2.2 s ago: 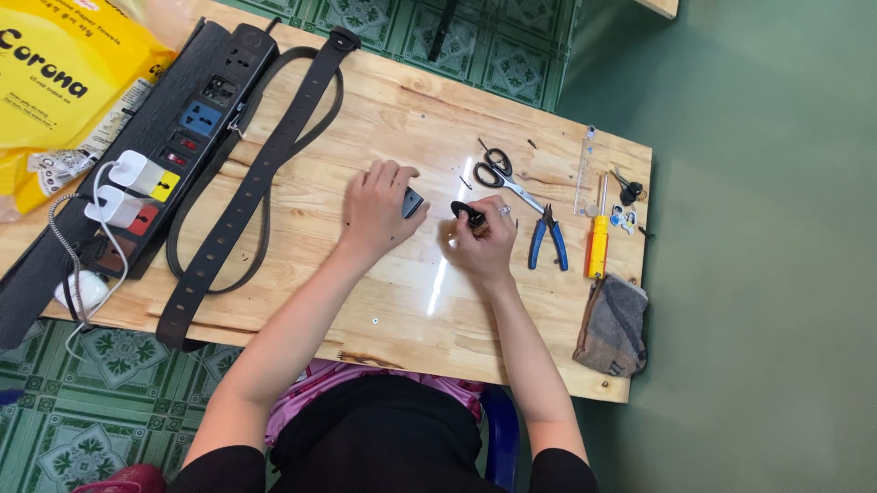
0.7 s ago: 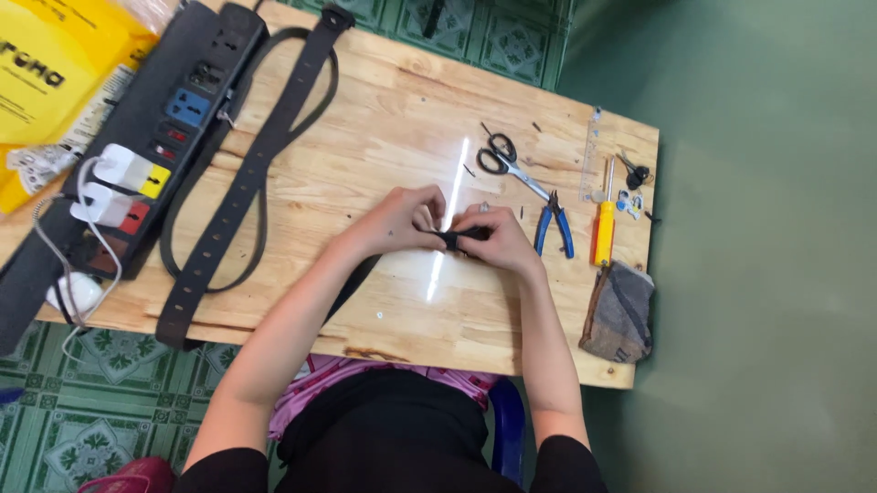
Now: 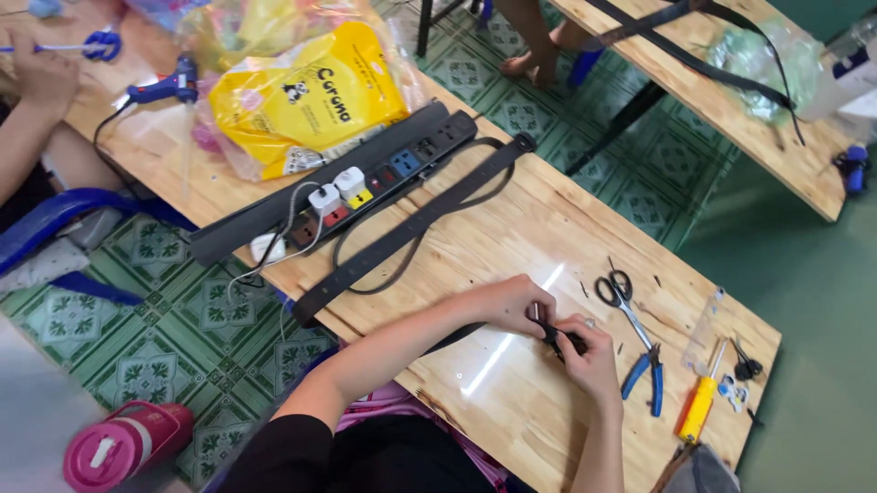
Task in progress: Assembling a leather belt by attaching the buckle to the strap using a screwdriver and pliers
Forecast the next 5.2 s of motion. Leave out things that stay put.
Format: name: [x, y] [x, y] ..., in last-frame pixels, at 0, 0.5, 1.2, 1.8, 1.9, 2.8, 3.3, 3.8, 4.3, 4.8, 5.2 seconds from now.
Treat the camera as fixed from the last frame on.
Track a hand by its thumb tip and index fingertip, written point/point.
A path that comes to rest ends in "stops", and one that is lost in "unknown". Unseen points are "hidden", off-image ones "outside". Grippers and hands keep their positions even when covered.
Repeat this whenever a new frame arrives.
black leather belt strap: [458, 336] [458, 334] [460, 337] [464, 332] [465, 331] [481, 324] [477, 324] [478, 325] [483, 322] [478, 320] [476, 319]
metal belt buckle: [569, 340] [564, 341] [566, 345] [572, 335] [573, 332] [565, 299] [572, 295] [576, 294] [566, 295] [560, 288] [562, 285]
left hand: [540, 336]/[550, 326] [541, 340]/[551, 328] [543, 336]/[556, 327] [549, 334]/[561, 319] [551, 330]/[563, 315] [545, 312]/[543, 297] [537, 308]/[543, 295] [539, 306]/[545, 292] [544, 307]/[544, 281] [539, 298]/[536, 273] [539, 298]/[538, 275]
right hand: [553, 334]/[548, 333] [553, 336]/[550, 338] [544, 345]/[552, 341] [555, 333]/[560, 325] [556, 333]/[567, 318] [567, 318]/[570, 308] [559, 316]/[567, 305] [557, 316]/[567, 306] [564, 313]/[571, 302] [618, 297]/[615, 297] [607, 291]/[607, 292]

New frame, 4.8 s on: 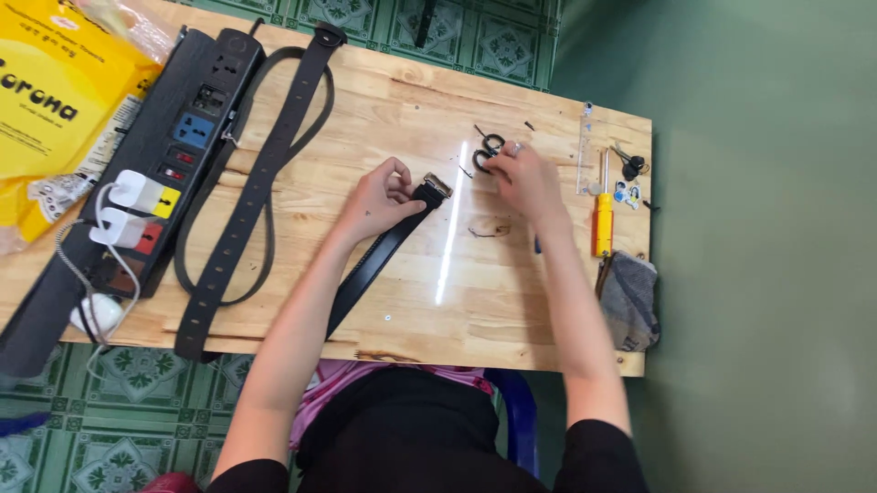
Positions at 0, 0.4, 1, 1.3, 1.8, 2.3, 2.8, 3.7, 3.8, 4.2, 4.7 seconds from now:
yellow-handled screwdriver: [603, 211] [603, 211] [603, 211] [603, 211] [603, 211] [603, 211] [603, 211] [608, 210] [613, 213] [633, 235] [636, 239]
right hand: [493, 167]/[491, 169] [485, 165]/[486, 165] [482, 163]/[486, 164] [534, 164]/[539, 155] [617, 143]/[616, 138] [613, 146]/[612, 143] [615, 141]/[613, 140] [643, 148]/[641, 141] [657, 148]/[659, 147] [681, 220]/[683, 223] [651, 220]/[653, 240]

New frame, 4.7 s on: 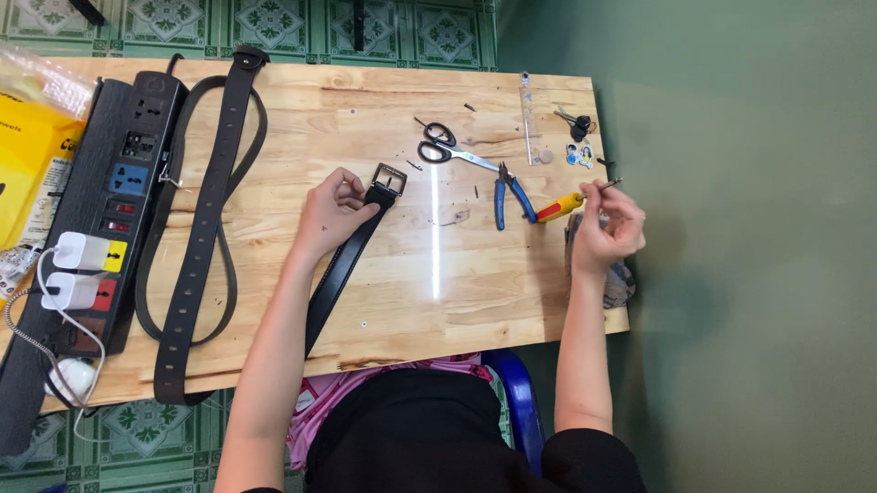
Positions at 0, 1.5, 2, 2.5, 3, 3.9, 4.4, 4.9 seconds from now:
black leather belt strap: [338, 268] [331, 274] [330, 281] [328, 284] [328, 286] [376, 202] [339, 188] [345, 185]
metal belt buckle: [389, 179] [382, 176] [380, 173] [379, 174] [379, 174] [386, 172] [345, 159] [340, 158]
yellow-handled screwdriver: [571, 201] [419, 244] [413, 245] [421, 250] [421, 250] [410, 236] [398, 212] [409, 206]
left hand: [375, 210]/[361, 193] [371, 213]/[371, 193] [369, 213]/[375, 197] [368, 213]/[373, 198] [369, 213]/[372, 198] [375, 212]/[381, 204] [349, 201]/[354, 189] [346, 200]/[349, 187]
right hand: [590, 179]/[596, 197] [424, 261]/[419, 235] [418, 259]/[409, 234] [422, 251]/[410, 232] [420, 251]/[405, 233] [420, 250]/[412, 230] [392, 203]/[391, 203] [386, 200]/[387, 198]

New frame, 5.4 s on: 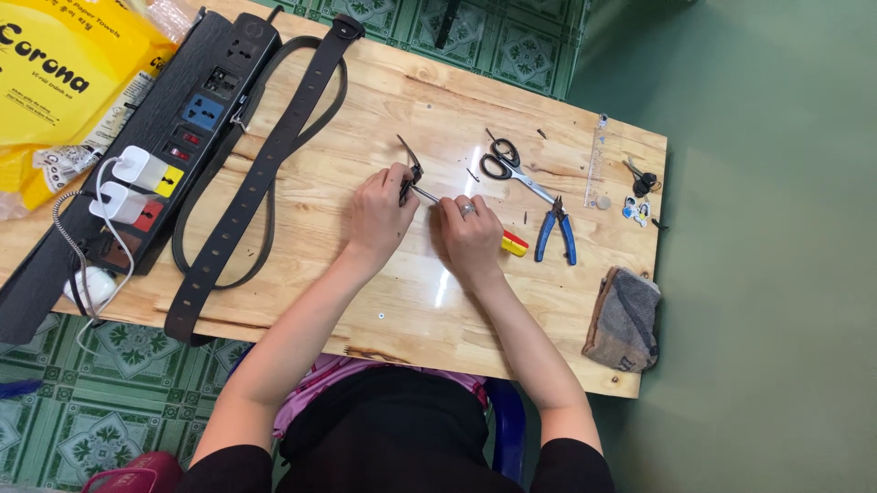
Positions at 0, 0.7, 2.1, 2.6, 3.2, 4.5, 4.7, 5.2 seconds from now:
black leather belt strap: [406, 190] [405, 188] [352, 248] [351, 254] [352, 248] [350, 258] stops
yellow-handled screwdriver: [477, 223] [474, 224] [438, 169] [415, 146] [405, 128] [403, 146] [404, 141] [414, 148]
right hand: [441, 202]/[444, 201] [442, 200]/[438, 202] [442, 164]/[456, 130] [435, 142]/[408, 116] [407, 136]/[397, 109] [401, 148]/[388, 128] [413, 144]/[386, 119] [423, 136]/[410, 117]

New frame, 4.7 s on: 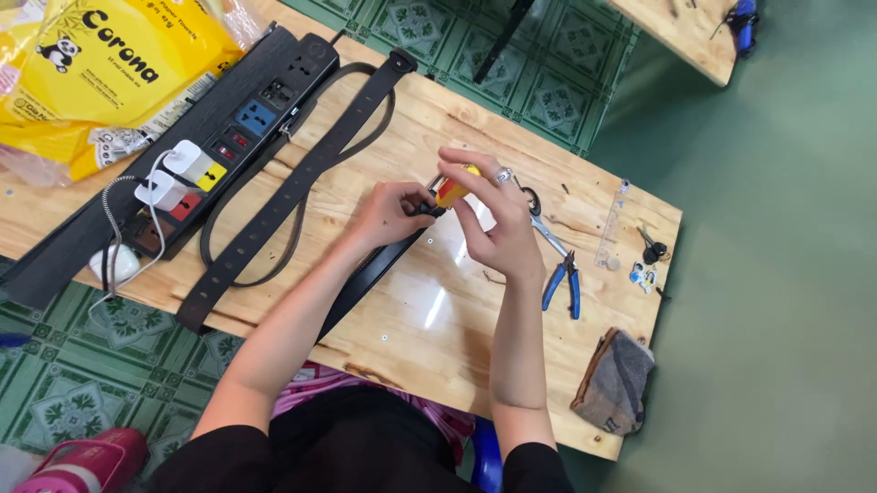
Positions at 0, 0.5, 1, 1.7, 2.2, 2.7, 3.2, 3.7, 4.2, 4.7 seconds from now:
right hand: [458, 192]/[440, 167] [468, 185]/[461, 168] [452, 192]/[455, 182] [455, 186]/[458, 172] [472, 191]/[462, 161] [479, 182]/[464, 147] [458, 191]/[457, 170] [458, 192]/[467, 167] [456, 196]/[457, 171] [469, 177]/[465, 155]

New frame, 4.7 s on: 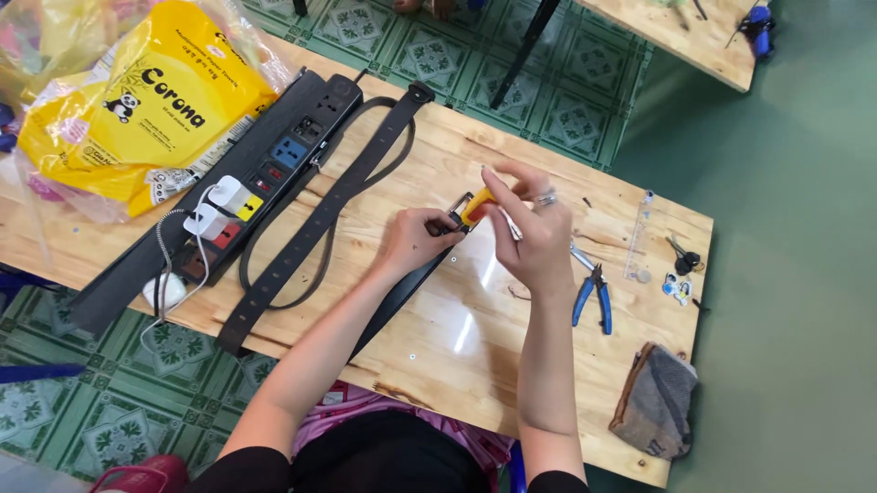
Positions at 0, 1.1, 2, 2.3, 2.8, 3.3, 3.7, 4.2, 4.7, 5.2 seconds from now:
yellow-handled screwdriver: [477, 207] [478, 217] [477, 212] [476, 221] [478, 216] [477, 220] [475, 224] [480, 226] [477, 219] [474, 220]
right hand: [487, 196]/[482, 175] [486, 204]/[477, 189] [472, 205]/[463, 191] [480, 214]/[466, 185] [484, 206]/[469, 180] [478, 210]/[475, 183] [485, 216]/[473, 182] [484, 219]/[480, 196] [477, 216]/[472, 194] [469, 215]/[464, 191]

